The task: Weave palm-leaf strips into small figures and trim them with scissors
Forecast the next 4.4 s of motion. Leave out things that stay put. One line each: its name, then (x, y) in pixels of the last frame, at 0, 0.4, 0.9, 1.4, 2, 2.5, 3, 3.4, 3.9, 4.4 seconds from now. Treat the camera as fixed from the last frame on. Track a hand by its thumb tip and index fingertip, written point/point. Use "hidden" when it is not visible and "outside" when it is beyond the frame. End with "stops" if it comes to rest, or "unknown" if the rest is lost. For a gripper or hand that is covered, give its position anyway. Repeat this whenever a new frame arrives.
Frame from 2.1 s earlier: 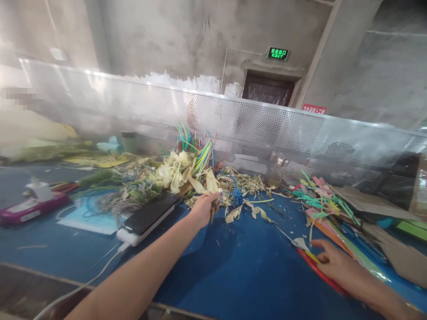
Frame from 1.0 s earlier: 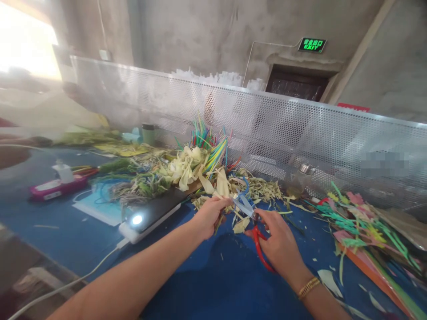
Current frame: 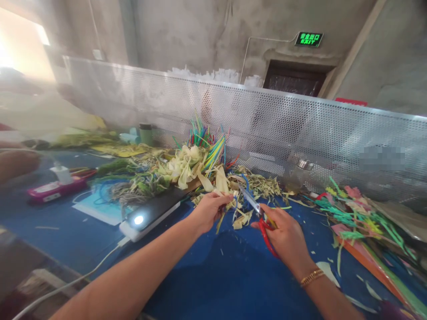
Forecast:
red and yellow scissors: (262, 218) (267, 214) (267, 214) (263, 215) (265, 214) (278, 217) (274, 213) (261, 205) (261, 212) (262, 214)
small woven palm-leaf figure: (229, 198) (228, 195) (229, 196) (227, 196) (227, 198) (230, 195) (241, 209) stops
left hand: (237, 198)/(231, 200) (233, 193)/(229, 196) (233, 196)/(230, 196) (234, 195)/(231, 195) (235, 197)/(230, 198) (235, 194)/(230, 197) (245, 214)/(241, 212) (246, 216)/(243, 213) (245, 218)/(242, 216) (248, 220)/(244, 214)
right hand: (258, 222)/(258, 206) (265, 220)/(266, 204) (267, 220)/(265, 204) (268, 221)/(263, 203) (273, 218)/(263, 205) (269, 212)/(268, 209) (259, 215)/(264, 203) (246, 209)/(253, 197) (246, 213)/(255, 205) (246, 212)/(256, 206)

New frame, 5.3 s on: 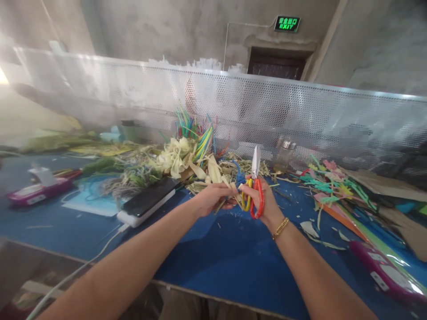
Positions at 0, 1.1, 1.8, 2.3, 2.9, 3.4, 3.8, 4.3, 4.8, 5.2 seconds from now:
red and yellow scissors: (254, 184) (248, 198) (246, 199) (253, 188) (257, 186) (258, 187) (251, 193) (237, 219) (242, 226) (242, 226)
small woven palm-leaf figure: (234, 191) (220, 176) (220, 177) (232, 183) (238, 180) (238, 182) (214, 161) (230, 177) (230, 174) (240, 184)
left hand: (240, 192)/(239, 195) (226, 177)/(221, 180) (225, 178)/(221, 180) (232, 179)/(228, 180) (236, 186)/(232, 182) (236, 183)/(232, 186) (213, 164)/(208, 166) (229, 175)/(225, 178) (228, 175)/(224, 176) (236, 185)/(232, 186)
right hand: (241, 186)/(247, 180) (236, 201)/(236, 197) (236, 208)/(236, 202) (240, 187)/(246, 179) (243, 186)/(250, 176) (243, 186)/(248, 179) (242, 198)/(248, 187) (242, 223)/(231, 212) (245, 204)/(248, 206) (235, 192)/(236, 189)

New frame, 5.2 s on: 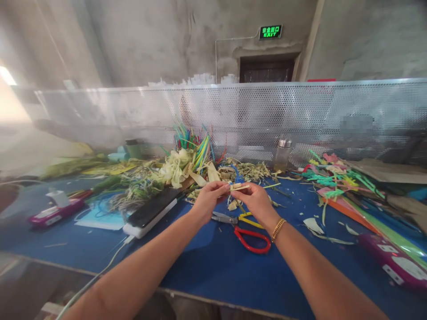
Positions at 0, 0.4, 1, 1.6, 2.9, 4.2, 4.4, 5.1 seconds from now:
small woven palm-leaf figure: (236, 186) (236, 187) (238, 185) (236, 184) (236, 182) (230, 184) (228, 185) (208, 170)
left hand: (231, 186)/(228, 188) (232, 187)/(229, 190) (230, 184)/(231, 189) (231, 187)/(228, 192) (231, 186)/(230, 189) (233, 187)/(232, 185) (233, 187)/(233, 188) (210, 171)/(210, 174)
right hand: (231, 193)/(232, 191) (231, 193)/(233, 190) (234, 191)/(235, 187) (234, 190)/(235, 186) (236, 188)/(238, 185) (238, 186)/(240, 186) (237, 186)/(238, 188) (226, 198)/(226, 202)

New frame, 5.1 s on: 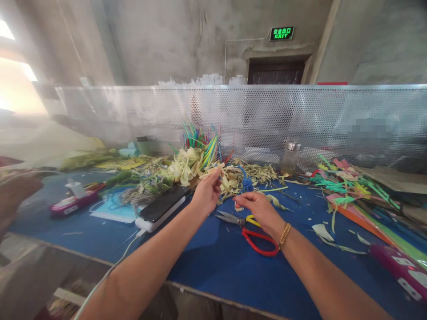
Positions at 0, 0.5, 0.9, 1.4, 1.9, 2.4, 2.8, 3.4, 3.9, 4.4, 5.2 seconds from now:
red and yellow scissors: (249, 228) (249, 228) (249, 228) (258, 235) (244, 195) (240, 197) (242, 197) (243, 196) (233, 206) (231, 208) (234, 207)
left hand: (220, 171)/(220, 174) (215, 167)/(217, 168) (220, 170)/(218, 172) (217, 168)/(215, 168) (217, 167)/(214, 167) (225, 174)/(224, 172) (227, 175)/(226, 173) (223, 172)/(223, 172) (223, 172)/(220, 169) (225, 176)/(222, 175) (230, 179)/(225, 177)
right hand: (235, 199)/(234, 203) (236, 205)/(241, 215) (264, 235)/(259, 230) (269, 242)/(255, 228) (234, 190)/(237, 188) (234, 190)/(235, 189) (235, 190)/(236, 190) (237, 188)/(239, 190) (233, 198)/(229, 200) (228, 202)/(228, 209) (226, 201)/(228, 208)

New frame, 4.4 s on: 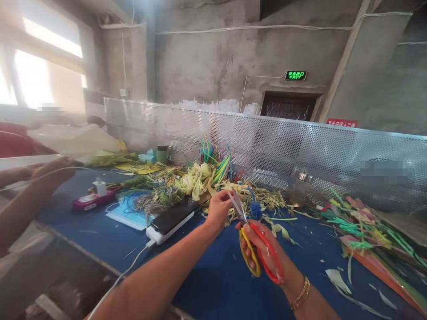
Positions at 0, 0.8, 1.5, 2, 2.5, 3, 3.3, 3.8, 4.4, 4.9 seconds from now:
red and yellow scissors: (250, 233) (254, 233) (254, 233) (254, 234) (285, 231) (297, 284) (284, 268) stops
small woven palm-leaf figure: (229, 193) (231, 194) (234, 192) (234, 193) (235, 189) (236, 194) (244, 203) (249, 207) (251, 211) (248, 212)
left hand: (240, 197)/(236, 196) (244, 202)/(239, 199) (245, 200)/(238, 197) (245, 200)/(238, 197) (240, 196)/(236, 195) (242, 200)/(238, 201) (251, 207)/(245, 208) (251, 207)/(244, 209) (250, 216)/(246, 213) (250, 216)/(245, 215)
right hand: (243, 226)/(240, 232) (242, 224)/(240, 232) (238, 230)/(238, 230) (237, 231)/(238, 230) (275, 234)/(281, 219) (305, 290)/(297, 272) (253, 226)/(253, 230) (249, 210)/(249, 214) (256, 214)/(255, 217) (252, 213)/(251, 214)

